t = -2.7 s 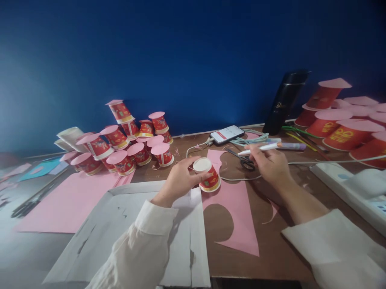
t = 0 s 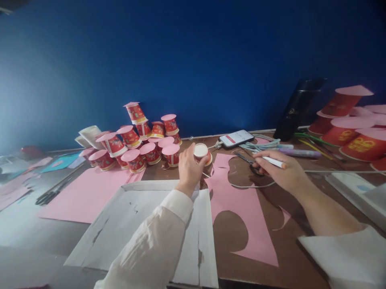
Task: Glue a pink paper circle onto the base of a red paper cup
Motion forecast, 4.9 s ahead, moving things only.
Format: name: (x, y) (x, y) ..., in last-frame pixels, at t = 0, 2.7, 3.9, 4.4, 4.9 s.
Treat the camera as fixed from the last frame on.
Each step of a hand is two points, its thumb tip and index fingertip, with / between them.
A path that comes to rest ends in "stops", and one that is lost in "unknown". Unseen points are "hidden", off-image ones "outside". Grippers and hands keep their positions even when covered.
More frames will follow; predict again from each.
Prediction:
red paper cup with white base: (203, 155) (205, 156) (205, 156) (205, 156) (211, 149)
white marker with orange end: (271, 161) (272, 161) (266, 162) (263, 163) (261, 165)
left hand: (205, 156)/(194, 144) (142, 281)/(146, 286) unknown

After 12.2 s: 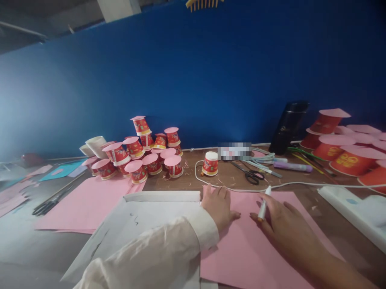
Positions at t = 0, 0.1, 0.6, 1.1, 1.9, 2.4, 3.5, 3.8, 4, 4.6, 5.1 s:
red paper cup with white base: (210, 164) (210, 164) (210, 164) (210, 164) (210, 164) (210, 164) (210, 164) (210, 164) (210, 164) (212, 161) (227, 192)
white marker with orange end: (264, 204) (265, 201) (271, 192) (276, 192) (276, 168) (233, 187) (248, 179) (247, 180) (249, 178) (248, 181) (255, 175)
whole pink paper sheet: (259, 239) (260, 237) (265, 225) (268, 225) (266, 228) stops
white charging cable: (247, 190) (247, 190) (247, 190) (247, 190) (247, 190) (260, 190) (236, 182) (235, 182) (284, 180) stops
left hand: (242, 212)/(231, 193) (243, 208)/(231, 189) (231, 188)/(225, 175) (197, 197)/(198, 185) (223, 212)/(225, 208) (222, 216)/(225, 207) (221, 215)/(222, 205) (219, 207)/(219, 202) (209, 185)/(212, 181) (220, 163)/(201, 148) (232, 192)/(225, 172)
right hand: (256, 211)/(257, 198) (256, 207)/(257, 196) (262, 197)/(262, 187) (265, 199)/(266, 188) (259, 166)/(252, 157) (230, 189)/(222, 177) (243, 180)/(238, 173) (243, 180)/(238, 175) (244, 178)/(239, 173) (239, 182)/(236, 171) (248, 176)/(243, 166)

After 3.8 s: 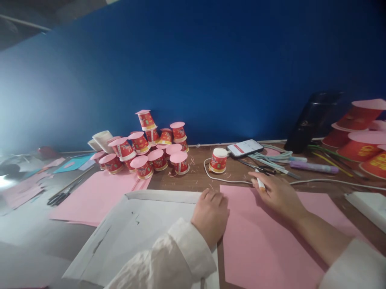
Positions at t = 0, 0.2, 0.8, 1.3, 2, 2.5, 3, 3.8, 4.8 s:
red paper cup with white base: (218, 161) (218, 161) (220, 158) (236, 193) stops
white marker with orange end: (259, 180) (262, 179) (260, 181) (270, 176) (276, 177) (273, 177) (270, 178) (266, 187) (263, 188)
white charging cable: (247, 183) (300, 187) stops
left hand: (228, 208)/(227, 203) (217, 185)/(220, 181) (229, 161)/(208, 144) (243, 194)/(235, 171) (241, 192)/(231, 167) (235, 183)/(242, 175) (243, 192)/(245, 177) stops
right hand: (254, 180)/(248, 174) (255, 179)/(250, 172) (250, 182)/(246, 170) (262, 176)/(255, 166) (266, 174)/(259, 169) (262, 176)/(255, 169) (261, 176)/(255, 170) (253, 185)/(252, 190) (251, 187)/(251, 192)

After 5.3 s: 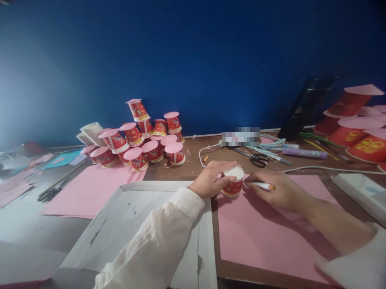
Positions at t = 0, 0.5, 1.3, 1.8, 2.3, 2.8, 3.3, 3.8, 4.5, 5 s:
white marker with orange end: (260, 185) (265, 201) (251, 211) (231, 209) (220, 205) (223, 206) (278, 156) (229, 154) (224, 160) hidden
right hand: (247, 183)/(247, 185) (251, 199)/(251, 201) (238, 207)/(236, 207) (230, 199)/(229, 206) (225, 195)/(218, 190) (230, 201)/(221, 197) (265, 159)/(273, 171) (219, 165)/(224, 165) (220, 171)/(228, 165) unknown

